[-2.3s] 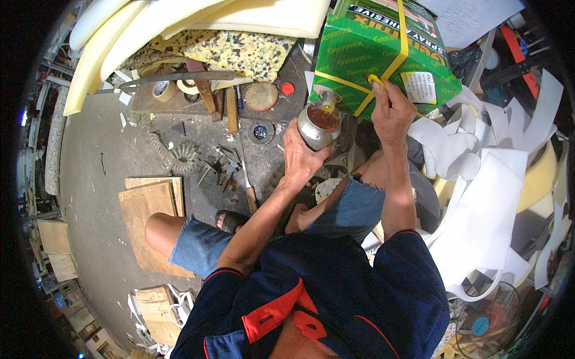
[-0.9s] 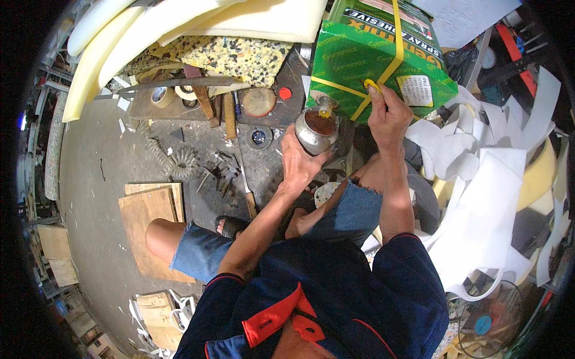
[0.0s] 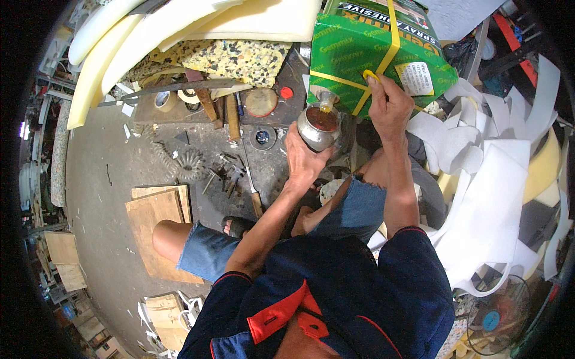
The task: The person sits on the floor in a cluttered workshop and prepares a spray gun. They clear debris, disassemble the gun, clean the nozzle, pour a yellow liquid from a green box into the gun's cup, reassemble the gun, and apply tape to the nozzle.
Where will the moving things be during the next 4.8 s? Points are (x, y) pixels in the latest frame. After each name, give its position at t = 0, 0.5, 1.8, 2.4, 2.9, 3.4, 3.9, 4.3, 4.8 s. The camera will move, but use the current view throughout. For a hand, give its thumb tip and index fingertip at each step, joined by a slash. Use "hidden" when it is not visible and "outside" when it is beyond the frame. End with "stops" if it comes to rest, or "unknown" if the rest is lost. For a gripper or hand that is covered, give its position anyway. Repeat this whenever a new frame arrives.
green spray adhesive box: (378, 56) (380, 55) (379, 57) (382, 54) (381, 49) (382, 43) (380, 16) outside outside
metal spray gun cup: (319, 128) (319, 127) (319, 128) (319, 126) (321, 121) (323, 115) (321, 101) (276, 125) (205, 158)
left hand: (331, 148)/(301, 121) (331, 148)/(299, 120) (332, 148)/(299, 119) (331, 147)/(298, 119) (333, 144)/(300, 113) (334, 139)/(301, 107) (335, 129)/(297, 90) (292, 148)/(244, 119) (231, 173)/(179, 162)
right hand: (371, 79)/(374, 76) (372, 76)/(374, 74) (371, 78)/(374, 76) (373, 71)/(376, 71) (378, 60)/(380, 61) (385, 47)/(383, 50) outside/(393, 5) outside outside

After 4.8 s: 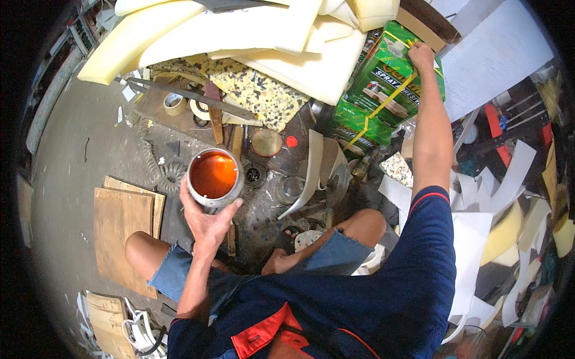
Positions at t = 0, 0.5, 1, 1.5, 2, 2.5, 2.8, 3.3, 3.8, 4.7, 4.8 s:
metal spray gun cup: (216, 179) (195, 182) (189, 185) (179, 185) (191, 181) (194, 178) (201, 176) (192, 172) (184, 171) (172, 188) (173, 187)
small red cap: (291, 142) (291, 142) (291, 142) (291, 142) (291, 142) (291, 142) (291, 142) (291, 142) (291, 142) (395, 80) (406, 69)
left hand: (237, 201)/(188, 173) (219, 203)/(169, 180) (212, 205)/(164, 185) (203, 202)/(156, 186) (212, 200)/(167, 180) (217, 197)/(172, 177) (223, 196)/(177, 173) (210, 188)/(170, 169) (206, 186)/(164, 166) (199, 208)/(151, 187) (200, 208)/(152, 187)
right hand: (411, 47)/(411, 45) (412, 50)/(412, 47) (421, 54)/(426, 56) (431, 58)/(437, 58) (437, 59)/(441, 59) (415, 46)/(419, 47) (386, 20)/(395, 11) (347, 5)/outside (388, 4)/(389, 9) (386, 90)/(386, 90) (403, 74)/(402, 73)

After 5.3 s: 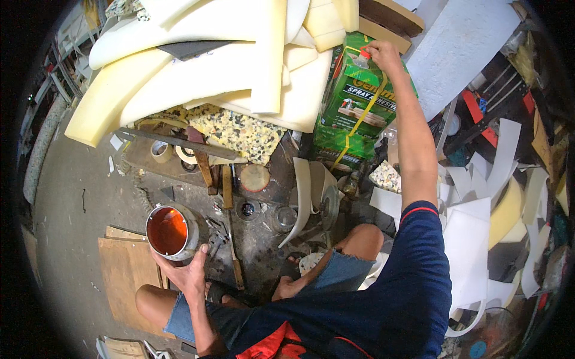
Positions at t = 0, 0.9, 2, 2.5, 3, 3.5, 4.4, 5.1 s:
metal spray gun cup: (173, 232) (173, 231) (156, 244) (127, 264) (103, 295) (100, 306) (124, 274) (113, 256)
metal spray gun: (217, 236) (217, 236) (217, 236) (217, 236) (217, 236) (217, 236) (138, 219) (97, 240)
left hand: (202, 247)/(154, 233) (199, 245)/(152, 233) (187, 254)/(137, 246) (159, 270)/(114, 272) (131, 297)/(97, 302) (120, 309)/(91, 312) (138, 277)/(117, 282) (126, 258)/(105, 263)
right hand: (367, 49)/(366, 46) (364, 50)/(365, 50) (367, 45)/(370, 51) (368, 46)/(380, 41) (281, 158)/(284, 156) (220, 235)/(225, 243) (149, 230)/(149, 222) (107, 253)/(109, 248)

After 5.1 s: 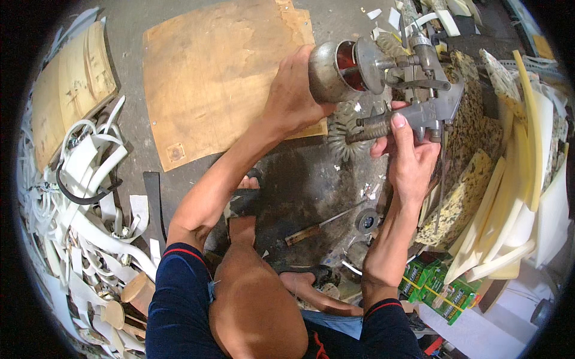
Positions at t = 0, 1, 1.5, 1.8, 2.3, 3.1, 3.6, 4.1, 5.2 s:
metal spray gun cup: (336, 72) (319, 65) (322, 66) (321, 71) (272, 54) (202, 50) (198, 49) (222, 55) (267, 90)
metal spray gun: (422, 90) (394, 79) (391, 81) (388, 84) (307, 65) (130, 51) (92, 73) (143, 51) (291, 93)
thin plywood board: (229, 83) (229, 83) (229, 83) (229, 83) (229, 83) (229, 83) (252, 80) (253, 85) (245, 90)
left hand: (332, 101)/(315, 46) (327, 96)/(304, 42) (331, 98)/(312, 50) (331, 101)/(312, 54) (288, 82)/(251, 38) (214, 78)/(187, 64) (199, 77)/(155, 46) (226, 82)/(194, 56) (274, 112)/(250, 73)
right hand: (398, 114)/(395, 106) (367, 102)/(367, 97) (357, 111)/(362, 114) (352, 117)/(357, 116) (326, 126)/(323, 121) (243, 123)/(236, 124) (256, 126)/(255, 112) (268, 128)/(254, 125) (298, 103)/(290, 60)

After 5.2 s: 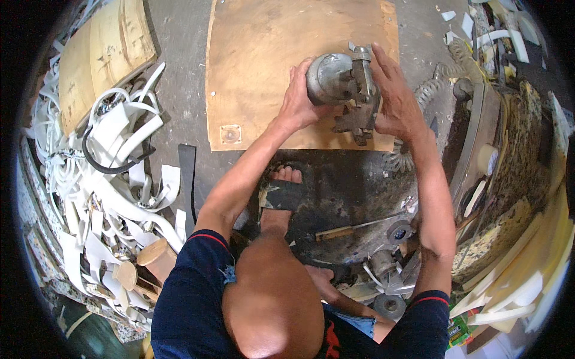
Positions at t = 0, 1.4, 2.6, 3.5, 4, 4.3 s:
roll of clear tape: (486, 160) (486, 160) (486, 160) (486, 160) (487, 152) (486, 172)
left hand: (333, 105)/(311, 57) (334, 103)/(326, 60) (306, 90)/(300, 53) (284, 35)/(281, 36) (220, 99)/(239, 79) (437, 186)/(443, 165)
right hand: (364, 104)/(363, 54) (322, 100)/(345, 63) (367, 82)/(382, 68) (435, 151)/(438, 146) (487, 168)/(491, 163) (488, 184)/(484, 182)

